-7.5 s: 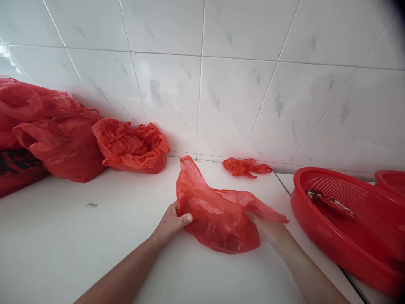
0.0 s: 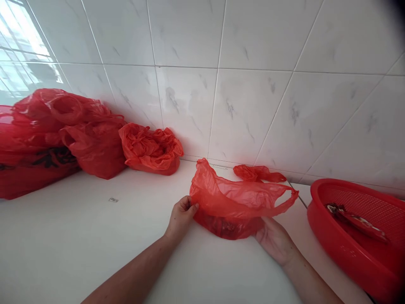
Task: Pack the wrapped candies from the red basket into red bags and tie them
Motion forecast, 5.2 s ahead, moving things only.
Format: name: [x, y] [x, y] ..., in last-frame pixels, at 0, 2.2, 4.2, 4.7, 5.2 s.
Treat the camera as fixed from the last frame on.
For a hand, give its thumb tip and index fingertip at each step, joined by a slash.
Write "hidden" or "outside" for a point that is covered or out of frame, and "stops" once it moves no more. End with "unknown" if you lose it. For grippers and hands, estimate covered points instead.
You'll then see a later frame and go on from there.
red plastic bag of wrapped candies: [233, 207] hidden [244, 228] [240, 223] [235, 218]

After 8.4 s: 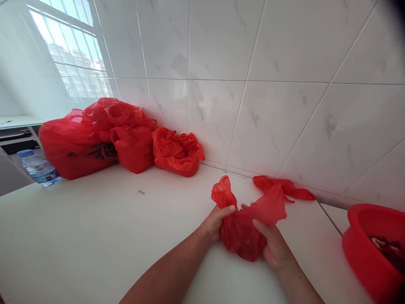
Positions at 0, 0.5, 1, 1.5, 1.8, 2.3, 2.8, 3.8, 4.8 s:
red plastic bag of wrapped candies: [244, 226] [248, 230] [243, 229] [248, 233] [248, 236] [249, 238] [250, 239] [249, 247] [248, 244]
left hand: [235, 207]/[237, 209] [234, 204]/[239, 207] [235, 204]/[238, 209] [234, 205]/[236, 211] [235, 205]/[235, 213] [222, 193]/[231, 212] [233, 200]/[232, 211] [259, 231]/[252, 209] [242, 208]/[246, 209]
right hand: [255, 218]/[249, 205] [263, 214]/[256, 212] [251, 226]/[246, 207] [265, 210]/[264, 217] [274, 208]/[267, 220] [268, 213]/[272, 226] [267, 207]/[271, 212] unknown

